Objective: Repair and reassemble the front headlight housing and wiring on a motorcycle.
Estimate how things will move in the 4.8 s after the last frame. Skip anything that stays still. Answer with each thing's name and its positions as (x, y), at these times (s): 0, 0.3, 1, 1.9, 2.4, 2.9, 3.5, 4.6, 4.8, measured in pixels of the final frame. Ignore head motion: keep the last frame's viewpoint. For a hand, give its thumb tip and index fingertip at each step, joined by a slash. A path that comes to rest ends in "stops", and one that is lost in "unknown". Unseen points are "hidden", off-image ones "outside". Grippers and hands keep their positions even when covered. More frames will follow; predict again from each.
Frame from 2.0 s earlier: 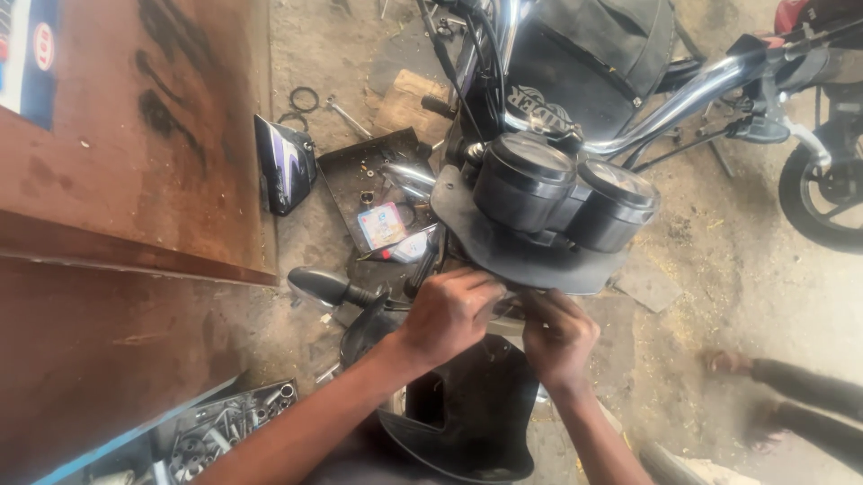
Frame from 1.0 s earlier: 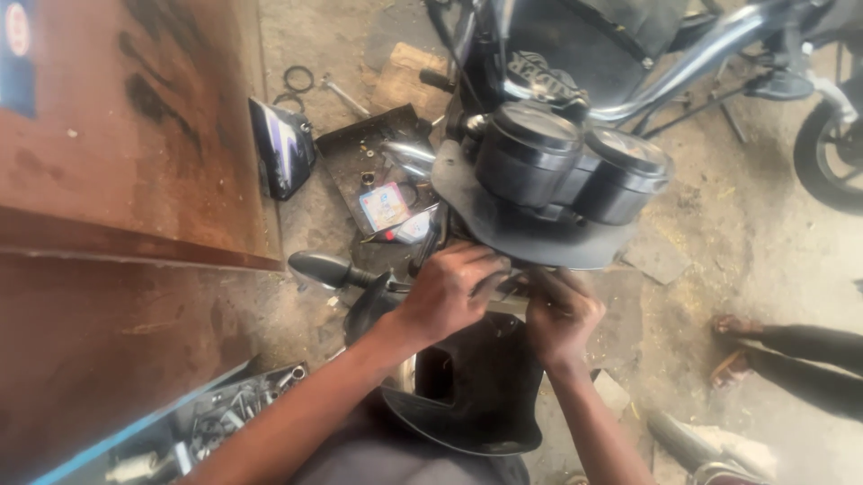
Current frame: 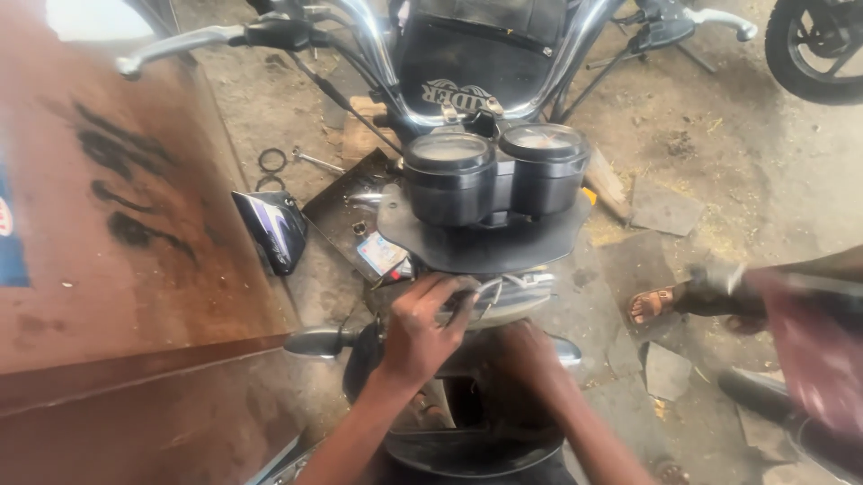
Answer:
black headlight cowl with indicators: (456, 397) (459, 397) (455, 403) (449, 420) (457, 421) (461, 411) (468, 414) stops
thin grey wire: (488, 299) (490, 298) (479, 294) (485, 348) (511, 333) (513, 327) (490, 342) (510, 326) (509, 326)
left hand: (471, 298)/(469, 285) (471, 298)/(471, 285) (462, 310)/(462, 299) (472, 319)/(461, 317) (498, 344)/(493, 324) (511, 343)/(497, 334) (492, 348)/(486, 346) (504, 340)/(497, 324) (500, 335)/(495, 318)
right hand: (496, 352)/(497, 341) (503, 345)/(505, 344) (490, 343)/(494, 336) (513, 357)/(501, 353) (525, 345)/(514, 344) (522, 344)/(513, 355) (510, 353)/(512, 331) (524, 320)/(520, 313) (523, 324)/(520, 311)

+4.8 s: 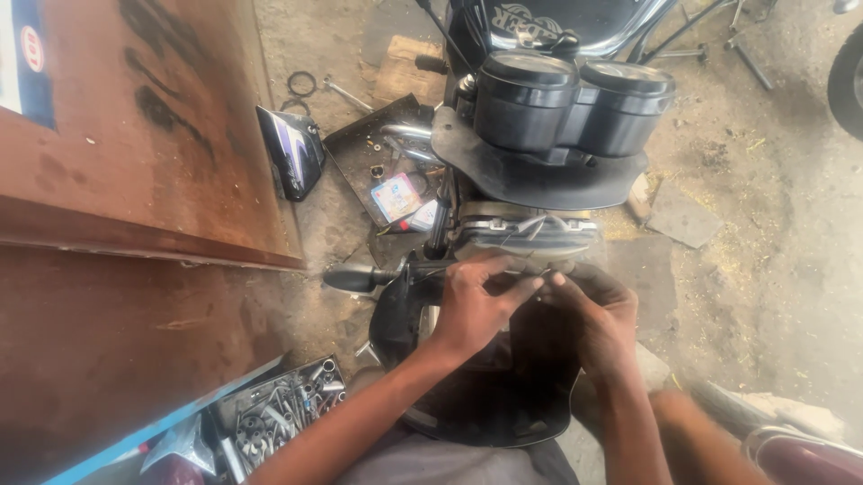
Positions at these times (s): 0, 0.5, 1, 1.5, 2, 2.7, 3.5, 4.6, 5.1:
black headlight cowl with indicators: (483, 358) (483, 358) (483, 358) (483, 358) (483, 358) (478, 348) (497, 363) (546, 315) (542, 319)
thin grey wire: (543, 276) (539, 276) (536, 286) (529, 271) (525, 246) (513, 286) (543, 287) (548, 249) (567, 249)
left hand: (537, 281)/(535, 264) (535, 280)/(536, 265) (528, 279)/(526, 264) (525, 255)/(523, 243) (513, 247)/(510, 240) (498, 257)/(497, 249) (542, 265)/(547, 238) (543, 248)/(533, 234) (563, 251)/(550, 235)
right hand: (557, 279)/(554, 267) (549, 272)/(549, 253) (563, 243)/(550, 218) (555, 226)/(547, 215) (550, 235)/(556, 218) (509, 429)/(489, 411) (537, 429)/(517, 418) (598, 382)/(570, 361) (618, 390)/(582, 368)

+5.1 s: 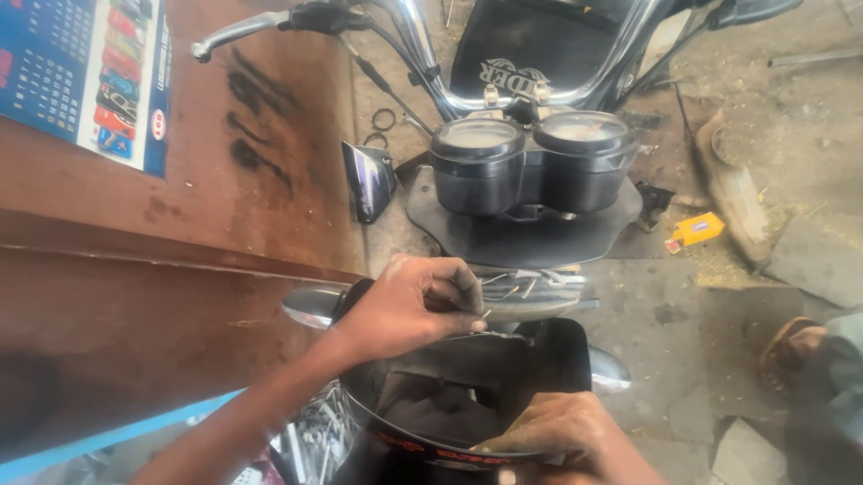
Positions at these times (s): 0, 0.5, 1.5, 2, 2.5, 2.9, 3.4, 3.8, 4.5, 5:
black headlight cowl with indicators: (468, 391) (437, 400) (479, 381) stops
thin grey wire: (485, 326) (458, 327) (480, 322) (501, 345) (533, 318) (526, 300) (513, 312) (500, 328) (502, 343) (508, 351)
left hand: (479, 328)/(471, 310) (455, 319)/(456, 299) (473, 318)/(480, 302) (488, 346)/(495, 328) (491, 321)/(497, 302) (496, 307)/(494, 284) (494, 306)/(492, 290) (482, 323)/(483, 304) (494, 344)/(488, 335) (491, 339)/(485, 333)
right hand: (520, 481)/(493, 448) (505, 442)/(492, 413) (539, 393)/(520, 389) (522, 357)/(509, 329) (530, 338)/(524, 322) (527, 314)/(528, 335) (516, 334)/(508, 338) (507, 346)/(507, 346) (519, 349)/(514, 334) outside/(501, 458)

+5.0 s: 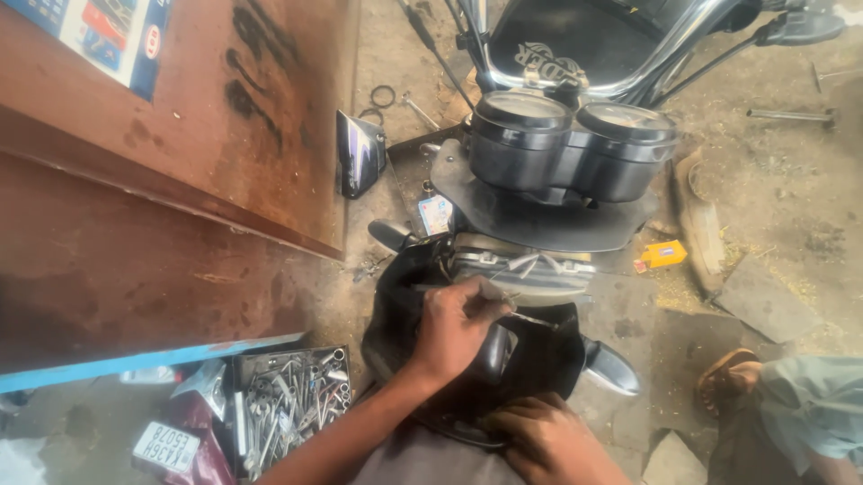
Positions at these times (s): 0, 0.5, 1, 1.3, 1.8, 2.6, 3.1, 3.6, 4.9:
black headlight cowl with indicators: (472, 350) (455, 341) (423, 391) (479, 395) (508, 350) stops
thin grey wire: (523, 317) (509, 315) (499, 320) (514, 314) (526, 288) (577, 259) (536, 283) (521, 288) (530, 296)
left hand: (508, 303)/(503, 296) (506, 297)/(501, 284) (497, 304)/(487, 295) (505, 304)/(500, 297) (523, 276)/(520, 272) (572, 253)/(581, 246) (547, 256)/(547, 249) (525, 257)/(524, 248) (528, 290)/(529, 279)
right hand: (507, 452)/(489, 421) (479, 418)/(478, 402) outside outside (629, 454)/(610, 426) (579, 274)/(580, 248) (572, 274)/(565, 242) (552, 266)/(552, 249) (552, 275)/(548, 255)

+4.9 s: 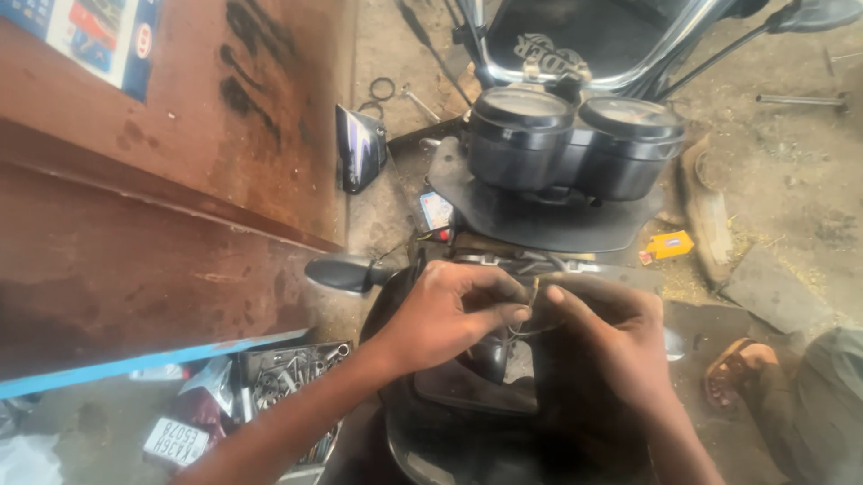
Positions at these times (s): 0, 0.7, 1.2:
thin grey wire: (526, 321) (525, 326) (511, 335)
left hand: (523, 316)/(525, 303) (519, 315)/(527, 300) (505, 313)/(513, 305)
right hand: (550, 299)/(546, 277) (558, 316)/(551, 297) (537, 324)/(533, 289)

